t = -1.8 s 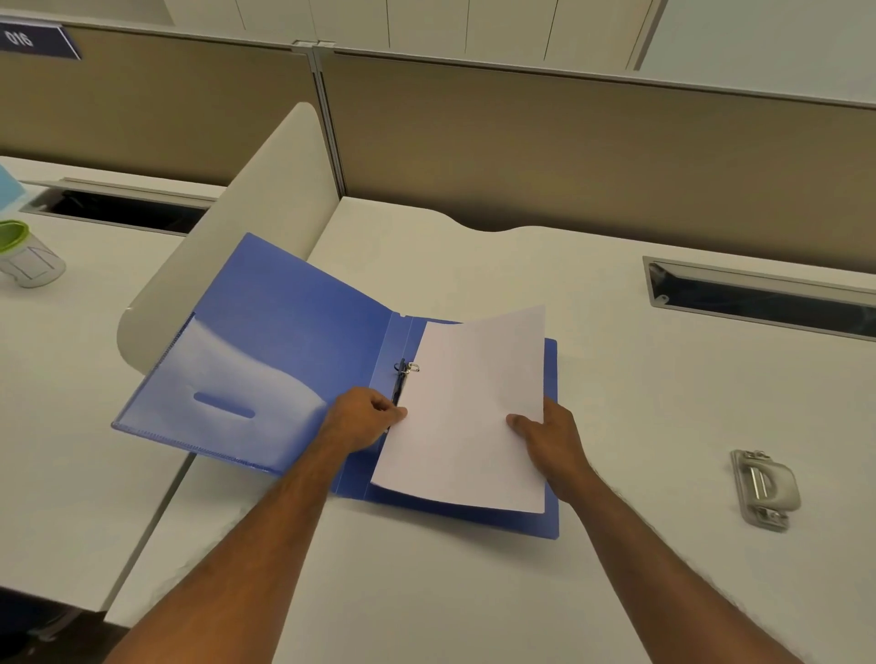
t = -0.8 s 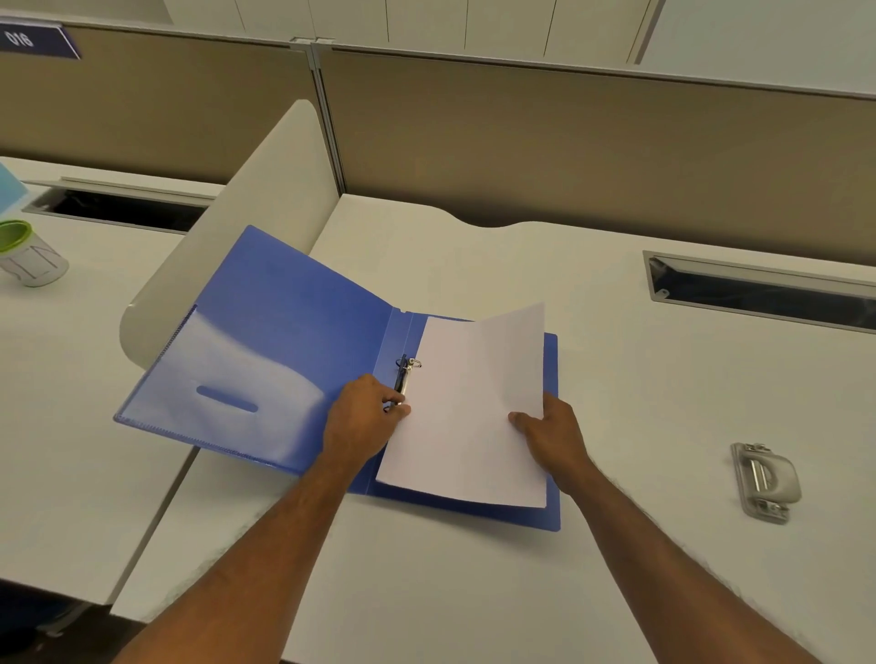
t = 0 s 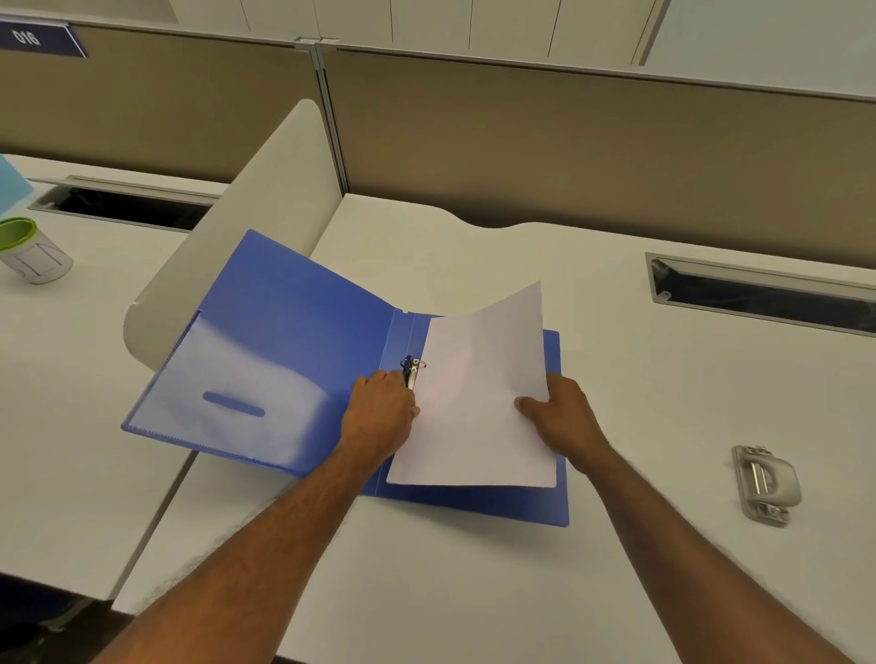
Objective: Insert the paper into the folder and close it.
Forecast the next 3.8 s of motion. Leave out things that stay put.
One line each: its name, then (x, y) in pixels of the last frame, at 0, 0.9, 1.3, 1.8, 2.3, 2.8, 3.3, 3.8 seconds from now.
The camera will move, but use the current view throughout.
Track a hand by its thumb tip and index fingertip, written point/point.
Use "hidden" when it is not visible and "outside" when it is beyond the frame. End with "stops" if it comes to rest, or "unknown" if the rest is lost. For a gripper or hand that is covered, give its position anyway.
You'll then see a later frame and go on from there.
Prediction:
left hand: (417, 398)/(403, 393) (414, 402)/(405, 406) (409, 393)/(402, 398) (406, 392)/(388, 427) (418, 406)/(404, 429) (400, 381)/(399, 407) (409, 391)/(396, 398) (416, 380)/(411, 384)
right hand: (521, 394)/(524, 375) (519, 407)/(523, 391) (532, 419)/(558, 405) (460, 453)/(474, 407) stops

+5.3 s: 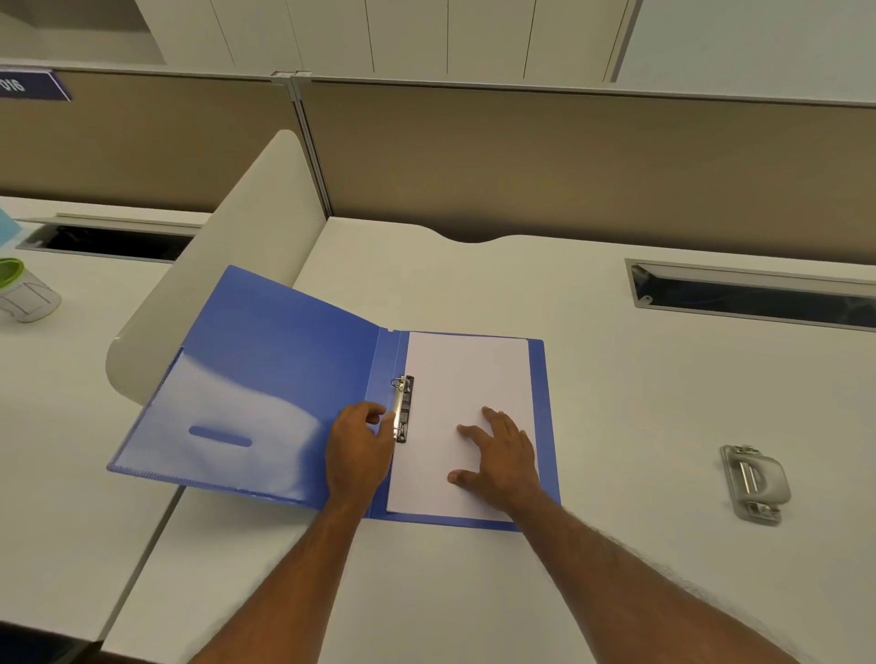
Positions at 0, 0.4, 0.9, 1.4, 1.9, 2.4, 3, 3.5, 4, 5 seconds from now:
stack of white paper: (465, 423) (465, 423) (465, 423) (462, 420) (412, 419) (409, 419) (411, 416) (412, 415) (411, 417) (419, 415)
left hand: (389, 413)/(383, 412) (406, 467)/(393, 445) (415, 468)/(403, 445) (452, 416)/(451, 433) (290, 408)/(283, 427) (279, 416)/(262, 407) (513, 429)/(493, 456) (488, 417)/(480, 433) (285, 407)/(272, 414) (465, 413)/(459, 423)
right hand: (446, 470)/(462, 423) (455, 462)/(483, 424) (508, 458)/(535, 450) (437, 464)/(450, 422) (497, 471)/(545, 467) (506, 478)/(536, 467) (503, 468)/(509, 468) (499, 461)/(518, 455) (535, 448)/(524, 483) (464, 468)/(478, 445)

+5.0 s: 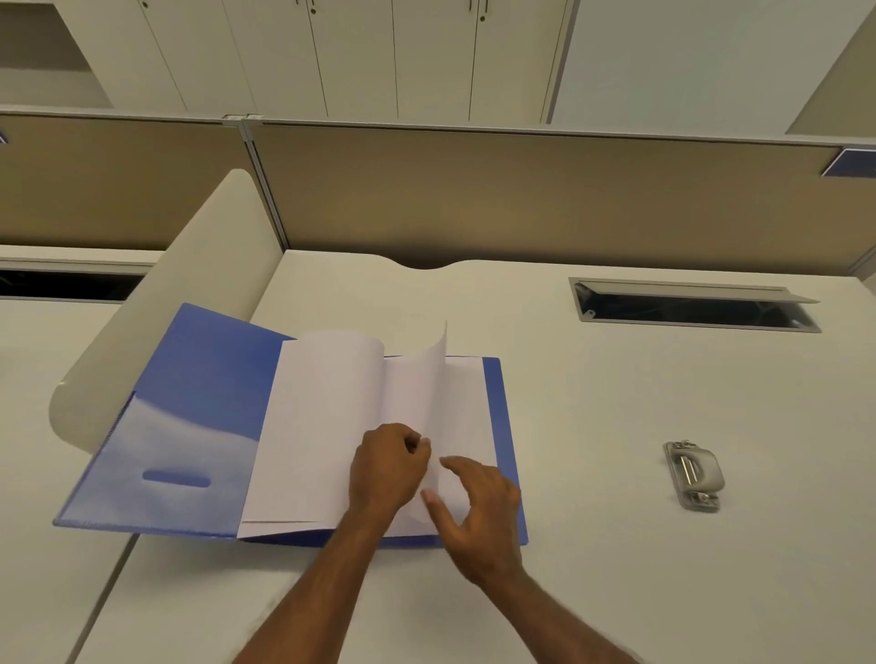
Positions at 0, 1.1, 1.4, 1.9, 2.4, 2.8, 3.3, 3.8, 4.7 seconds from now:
stack of white paper: (381, 438) (371, 443) (373, 442) (343, 438) (314, 436) (317, 440) (331, 438) (400, 438) (428, 443)
left hand: (425, 432)/(420, 443) (252, 456)/(221, 447) (359, 412)/(352, 406) (409, 430)/(397, 458) (269, 434)/(243, 428) (268, 456)/(248, 438) (343, 452)/(309, 410) (419, 465)/(390, 409) (360, 451)/(351, 460)
right hand: (425, 485)/(439, 462) (459, 488)/(505, 486) (463, 492)/(496, 474) (391, 492)/(406, 469) (426, 514)/(459, 458) (435, 526)/(460, 458) (433, 526)/(459, 458) (422, 445)/(437, 421) (372, 452)/(381, 409)

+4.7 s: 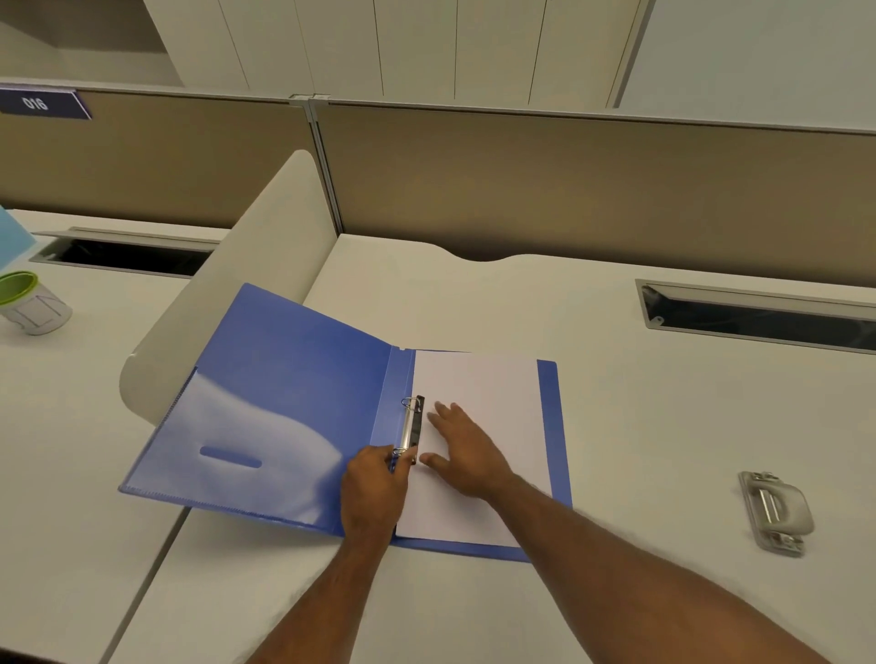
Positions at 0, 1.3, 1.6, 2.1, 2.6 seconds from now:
blue ring binder folder: (383, 438) (387, 450) (390, 447) (454, 443) (496, 449)
left hand: (409, 447)/(399, 455) (276, 491)/(190, 500) (266, 473)/(220, 457) (419, 505)/(392, 433) (466, 502)/(443, 444)
right hand: (420, 450)/(432, 405) (526, 490)/(556, 448) (537, 493)/(560, 450) (549, 479)/(565, 457) (579, 457)/(572, 458)

